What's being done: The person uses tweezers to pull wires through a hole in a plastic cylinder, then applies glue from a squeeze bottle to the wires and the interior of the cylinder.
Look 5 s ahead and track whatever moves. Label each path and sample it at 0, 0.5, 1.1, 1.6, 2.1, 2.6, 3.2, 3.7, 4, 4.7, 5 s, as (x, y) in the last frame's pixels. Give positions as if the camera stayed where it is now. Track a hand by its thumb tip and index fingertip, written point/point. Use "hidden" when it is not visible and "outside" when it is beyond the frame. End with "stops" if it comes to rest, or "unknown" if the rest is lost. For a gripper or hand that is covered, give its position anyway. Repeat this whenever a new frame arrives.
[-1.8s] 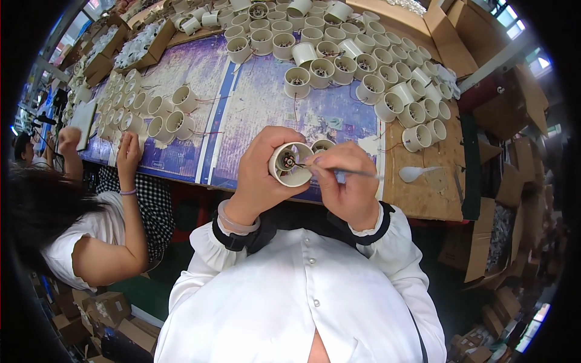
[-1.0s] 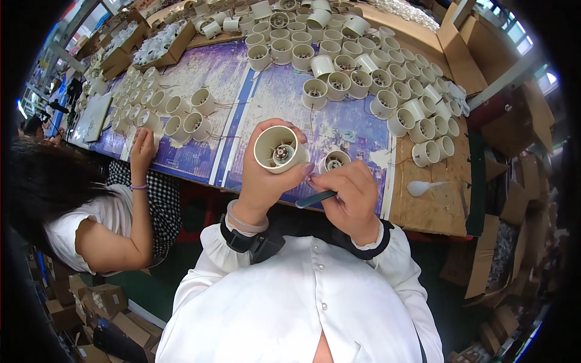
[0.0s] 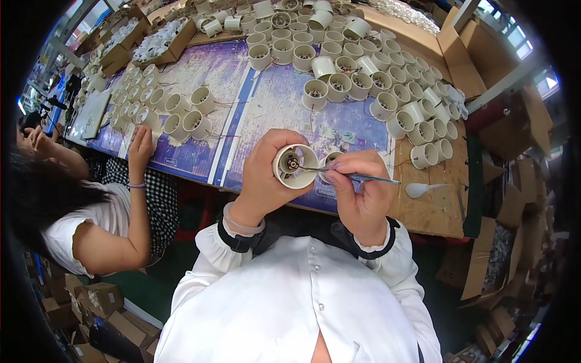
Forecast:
dark metal tweezers: (350, 174) (347, 173) (409, 150) (324, 95) (336, 87) (332, 145) (338, 146) (346, 142) (344, 134) (344, 152) (342, 152)
cream plastic cylinder with wires: (295, 166) (298, 166) (282, 159) (296, 165) (304, 171) stops
cream plastic cylinder with wires: (315, 94) (315, 94) (315, 94) (313, 93) (315, 86) (284, 156) (289, 136) (290, 139) (290, 133) (294, 140) (293, 141)
left hand: (313, 176)/(300, 143) (314, 174)/(302, 143) (303, 178)/(292, 148) (309, 182)/(298, 152) (308, 177)/(288, 141) (280, 153)/(293, 130) (268, 128)/(296, 121) (287, 141)/(296, 122) (270, 125)/(302, 123) (278, 136)/(300, 127) (292, 147)/(299, 124)
right hand: (329, 171)/(341, 166) (323, 168)/(333, 165) (386, 142)/(387, 136) (325, 101)/(325, 92) (333, 99)/(334, 87) (317, 157)/(315, 142) (316, 152)/(319, 140) (328, 149)/(320, 147) (328, 140)/(320, 137) (319, 151)/(321, 143) (317, 153)/(322, 145)

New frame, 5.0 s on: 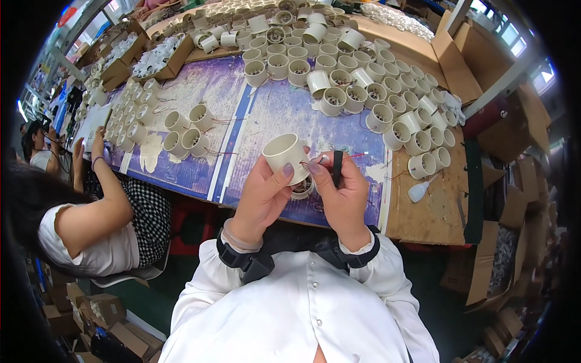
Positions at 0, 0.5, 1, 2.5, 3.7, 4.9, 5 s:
dark metal tweezers: (337, 168) (336, 167) (343, 168) (329, 180) (308, 185) (368, 203) (370, 210)
cream plastic cylinder with wires: (287, 159) (283, 159) (284, 159) (276, 158) (267, 161) (285, 177) (285, 176)
left hand: (286, 165)/(293, 141) (293, 173)/(284, 139) (301, 179)/(281, 140) (291, 175)/(284, 144) (295, 166)/(264, 138) (305, 185)/(279, 153) (306, 186)/(280, 153)
right hand: (312, 169)/(316, 161) (311, 172)/(313, 164) (314, 169)/(326, 156) (306, 181)/(306, 178) (310, 185)/(305, 175) (363, 207)/(359, 200) (367, 211)/(366, 205)

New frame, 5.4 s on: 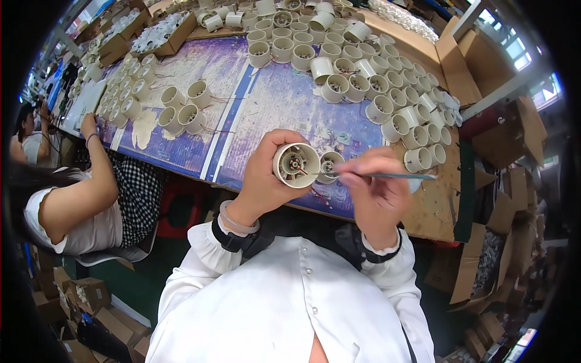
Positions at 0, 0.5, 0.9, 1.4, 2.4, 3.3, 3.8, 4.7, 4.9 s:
dark metal tweezers: (377, 175) (353, 163) (347, 178) (353, 174) (353, 173) (405, 141) (366, 138) (425, 189) (435, 184)
cream plastic cylinder with wires: (296, 165) (296, 165) (305, 170) (298, 165) (296, 165) (264, 170) (292, 168) (297, 169) (297, 169)
left hand: (314, 180)/(299, 141) (314, 182)/(299, 142) (312, 184)/(305, 145) (314, 184)/(301, 142) (313, 182)/(300, 142) (274, 189)/(270, 156) (296, 188)/(297, 157) (266, 162)/(260, 134) (261, 155)/(258, 135)
right hand: (348, 173)/(364, 166) (324, 166)/(331, 160) (317, 172)/(325, 169) (322, 170)/(332, 167) (319, 169)/(328, 166) (389, 140)/(392, 134) (351, 143)/(353, 139) (412, 181)/(423, 176) (413, 181)/(427, 190)

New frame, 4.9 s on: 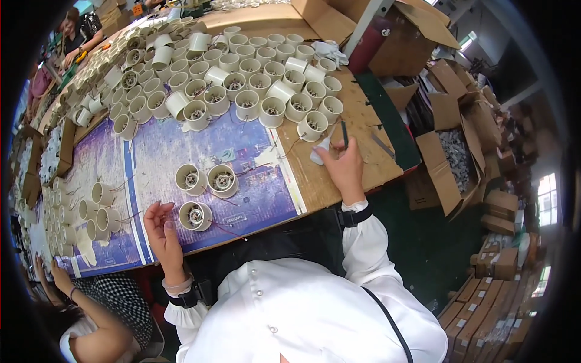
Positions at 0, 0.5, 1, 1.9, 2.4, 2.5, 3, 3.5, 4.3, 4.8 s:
dark metal tweezers: (345, 137) (351, 144) (368, 162) (298, 138) (218, 184) (208, 179) (213, 178) (209, 149) (223, 174) (228, 183)
cream plastic cylinder with wires: (312, 125) (312, 125) (312, 125) (291, 138) (190, 198) (184, 200) (189, 196) (195, 197) (185, 212) (193, 214)
small translucent glue squeeze bottle: (320, 153) (330, 152) (337, 155) stops
left hand: (170, 219)/(158, 202) (168, 220)/(158, 204) (168, 220)/(159, 203) (163, 220)/(155, 206) (192, 219)/(173, 176) (178, 212)/(179, 178) (165, 195)/(195, 183) (182, 205)/(199, 183) (200, 216)/(172, 198) (185, 219)/(187, 208)
right hand: (321, 148)/(341, 147) (323, 159)/(341, 157) (343, 166)/(357, 163) (298, 145)/(301, 141) (211, 197)/(204, 191) (202, 193)/(193, 185) (202, 193)/(191, 179) (194, 166)/(191, 162) (209, 196)/(207, 190) (220, 203)/(215, 198)

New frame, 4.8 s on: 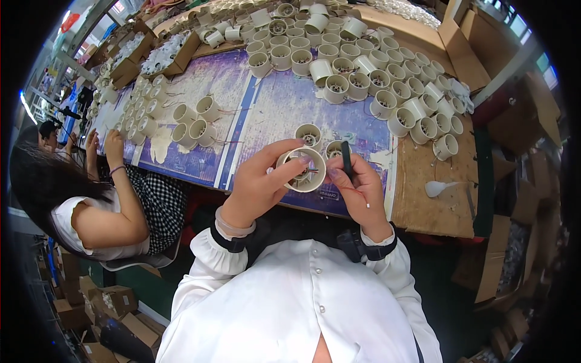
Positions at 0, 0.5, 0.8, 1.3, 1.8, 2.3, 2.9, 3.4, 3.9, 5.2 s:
dark metal tweezers: (347, 161) (360, 158) (354, 158) (369, 154) (412, 142) (392, 139) (408, 190) (336, 179) (326, 171) (318, 191)
cream plastic cylinder with wires: (302, 169) (305, 168) (302, 163) (286, 153) (252, 141) (244, 140) (247, 161) (287, 176) stops
left hand: (291, 170)/(305, 160) (308, 191)/(300, 138) (299, 171)/(299, 143) (278, 154)/(284, 132) (241, 141)/(254, 125) (231, 142)/(246, 128) (246, 166)/(242, 143) (286, 181)/(278, 154) (282, 173)/(275, 154) (282, 169)/(274, 151)
right hand: (331, 174)/(328, 167) (339, 169)/(338, 164) (333, 166)/(333, 163) (355, 159)/(353, 154) (405, 136)/(402, 127) (388, 135)/(392, 138) (391, 191)/(392, 182) (317, 183)/(329, 174) (313, 172)/(318, 166) (308, 188)/(307, 185)

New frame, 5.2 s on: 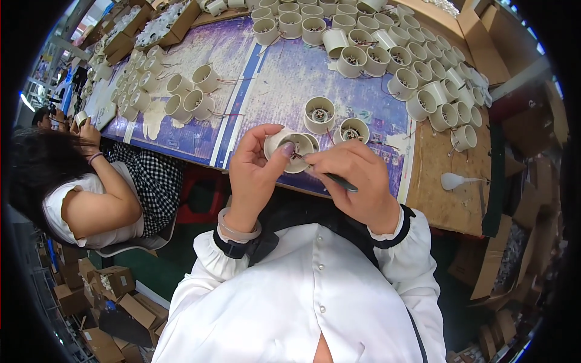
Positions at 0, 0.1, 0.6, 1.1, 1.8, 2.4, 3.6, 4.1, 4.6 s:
dark metal tweezers: (332, 177) (339, 178) (347, 177) (335, 206) (337, 182) (344, 173) (322, 181) (325, 192) (412, 187)
cream plastic cylinder with wires: (296, 152) (295, 152) (294, 155) (296, 152) (303, 149) (306, 152) (284, 141) (275, 140) (292, 158)
left hand: (289, 148)/(280, 127) (285, 148)/(278, 126) (285, 147)/(284, 123) (268, 136)/(292, 128) (301, 147)/(292, 118) (304, 152)/(297, 125) (296, 150)/(289, 115) (304, 156)/(279, 111) (308, 166)/(293, 130)
right hand: (320, 172)/(321, 169) (324, 173)/(331, 171) (343, 173)/(343, 162) (342, 186)/(332, 177) (331, 167)/(337, 160) (334, 167)/(336, 163) (326, 166)/(327, 162) (315, 178)/(320, 170) (400, 182)/(398, 168)

